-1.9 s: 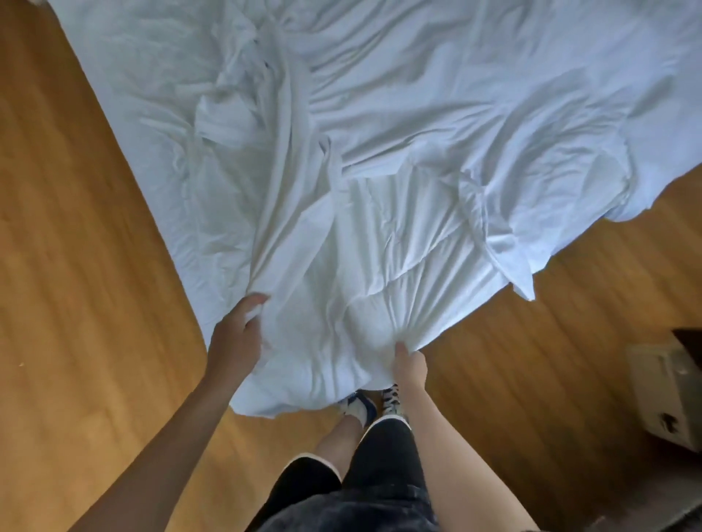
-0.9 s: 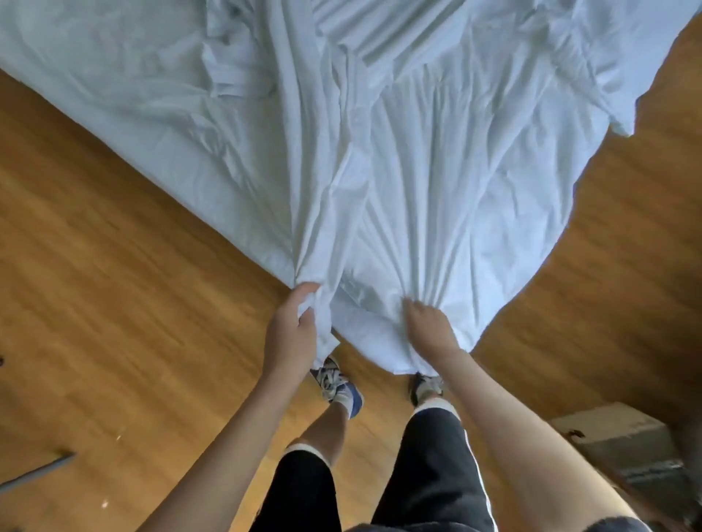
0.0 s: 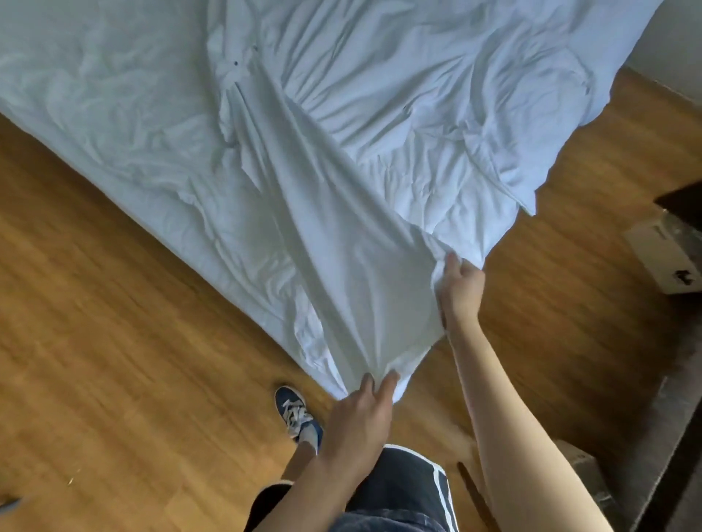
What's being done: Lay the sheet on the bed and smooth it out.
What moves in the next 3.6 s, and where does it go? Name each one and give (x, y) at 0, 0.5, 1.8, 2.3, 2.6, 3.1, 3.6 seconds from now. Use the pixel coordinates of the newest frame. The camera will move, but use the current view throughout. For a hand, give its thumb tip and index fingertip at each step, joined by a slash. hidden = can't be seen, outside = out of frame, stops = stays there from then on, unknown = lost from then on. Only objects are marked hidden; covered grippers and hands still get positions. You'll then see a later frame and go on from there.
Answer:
white bed sheet: (367, 121) (394, 126) (349, 82) (246, 9) (217, 2) (231, 38) (201, 39)
left hand: (384, 431)/(393, 390) (350, 416)/(358, 397) (123, 155)/(138, 160) (154, 51)/(163, 23) (104, 39)/(130, 19) (105, 67)/(109, 67) outside
right hand: (452, 258)/(451, 281) (485, 341)/(499, 328) (252, 106)/(282, 117) (101, 80)/(96, 66) (27, 84)/(33, 61) (154, 24)/(186, 49) outside/(119, 3)

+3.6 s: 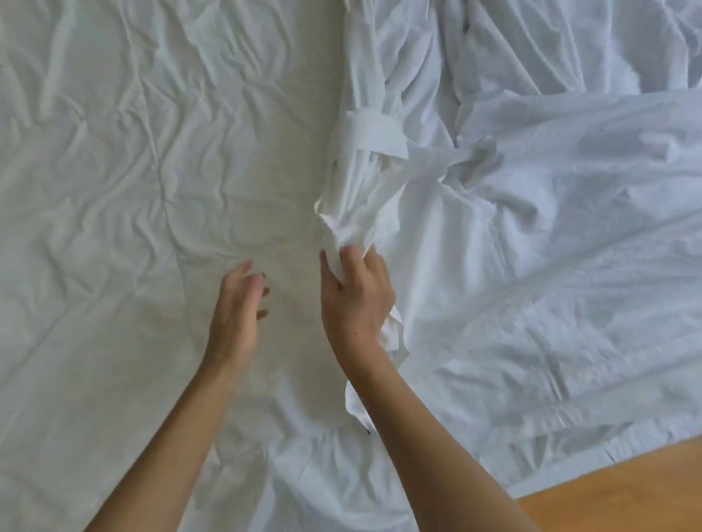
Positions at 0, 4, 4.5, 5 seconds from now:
white bed sheet: (526, 186) (600, 264) (442, 223) (442, 223)
white quilted duvet: (175, 208) (175, 208) (175, 208) (584, 271)
left hand: (261, 273)/(252, 259) (450, 419)/(403, 394) unknown
right hand: (333, 251)/(344, 269) (694, 470)/(688, 440) unknown

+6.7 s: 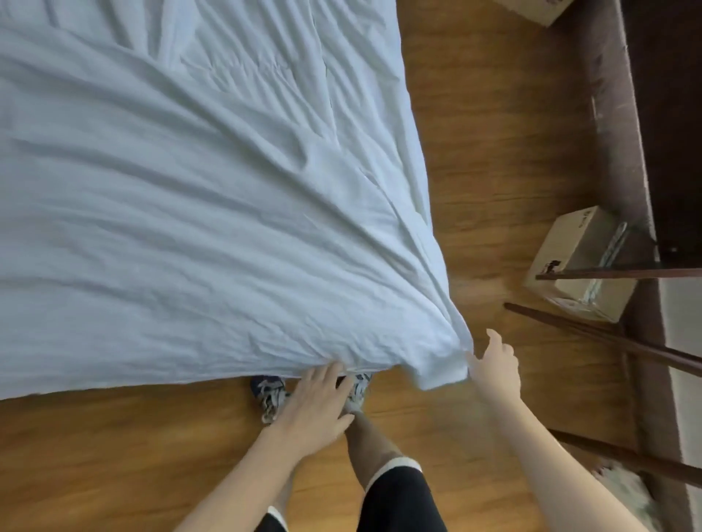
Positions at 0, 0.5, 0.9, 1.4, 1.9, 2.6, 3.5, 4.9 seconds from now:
white bed sheet: (175, 208) (175, 208) (175, 208) (175, 208) (175, 208) (175, 208) outside hidden
white quilted duvet: (318, 77) (318, 77) (318, 77) (318, 77) (318, 77) (318, 77) (318, 77) outside
left hand: (345, 421)/(346, 382) (408, 396)/(405, 360) (652, 293)/(602, 266) (511, 70)/(481, 62) outside outside outside outside
right hand: (470, 353)/(489, 335) (520, 342)/(510, 317) outside outside outside outside outside unknown

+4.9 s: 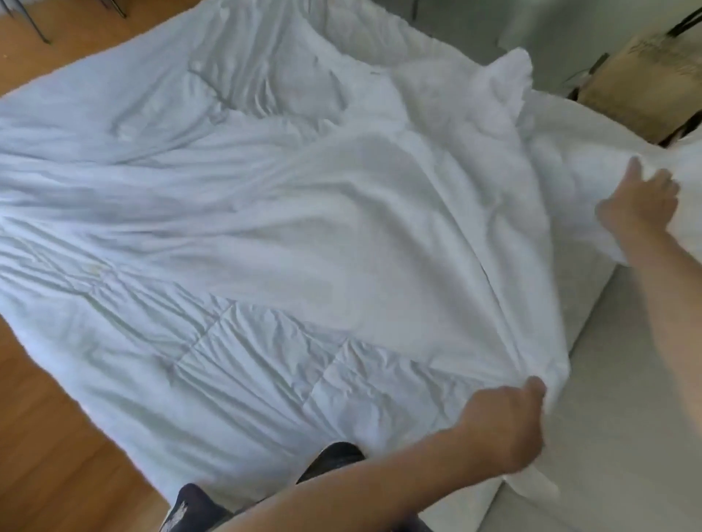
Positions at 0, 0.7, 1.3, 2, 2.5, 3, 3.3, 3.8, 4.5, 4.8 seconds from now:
white bed sheet: (318, 181) (172, 228) (146, 288) (195, 470) (218, 517) (239, 467) (286, 264) stops
white quilted duvet: (285, 378) (226, 358) (226, 358) (226, 358) (226, 358) (226, 358) (226, 358) (226, 358) (226, 358) hidden
left hand: (510, 415)/(517, 399) outside/(295, 503) outside outside outside outside outside outside outside outside
right hand: (602, 208)/(641, 172) (283, 499)/(267, 501) outside outside outside outside outside outside outside outside

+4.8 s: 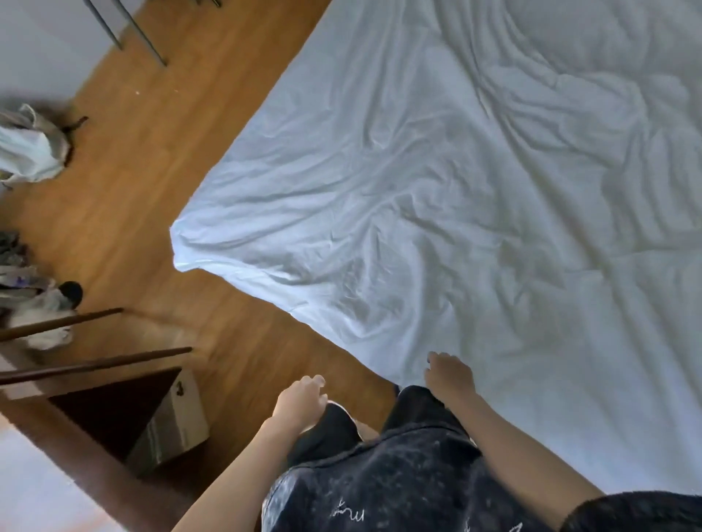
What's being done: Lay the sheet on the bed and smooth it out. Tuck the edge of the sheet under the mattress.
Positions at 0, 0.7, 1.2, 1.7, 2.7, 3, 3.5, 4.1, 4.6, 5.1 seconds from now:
white bed sheet: (494, 186) (494, 186) (371, 242) (361, 239) (428, 160) (428, 160) (428, 160) (428, 160) (428, 160) (397, 213)
left hand: (323, 390)/(322, 380) (206, 275)/(223, 264) (227, 271)/(244, 255) (187, 276)/(207, 274) (75, 229)/(95, 228) (39, 176)/(60, 178) (96, 124)/(117, 132) (207, 149)/(219, 155) (227, 172)/(240, 167) (231, 167)/(224, 168)
right hand: (431, 365)/(430, 357) (302, 320)/(314, 306) (316, 307)/(330, 284) (303, 336)/(302, 327) (168, 266)/(180, 266) (94, 219)/(108, 218) (137, 188)/(149, 190) (203, 187)/(216, 204) (207, 192)/(213, 205) (211, 185)/(207, 193)

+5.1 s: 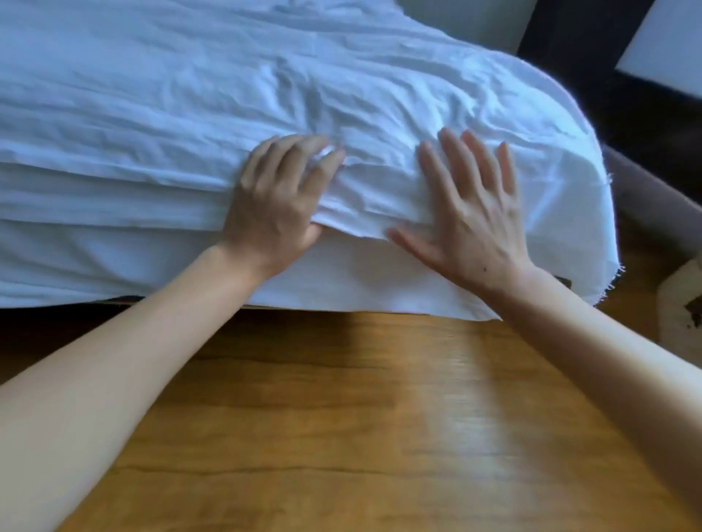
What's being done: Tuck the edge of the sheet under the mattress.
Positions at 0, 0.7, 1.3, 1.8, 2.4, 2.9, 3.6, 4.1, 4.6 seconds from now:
white bed sheet: (274, 99) (259, 77) (276, 118) (276, 121) (249, 115) stops
left hand: (308, 190)/(330, 145) (208, 159)/(228, 145) (215, 326)/(239, 321) (217, 331)/(243, 329) (309, 182)/(324, 152) (255, 139)/(235, 117) unknown
right hand: (394, 215)/(429, 145) (564, 191)/(547, 180) (536, 339)/(514, 337) (530, 363)/(502, 359) (475, 191)/(472, 153) (517, 148)/(521, 142) unknown

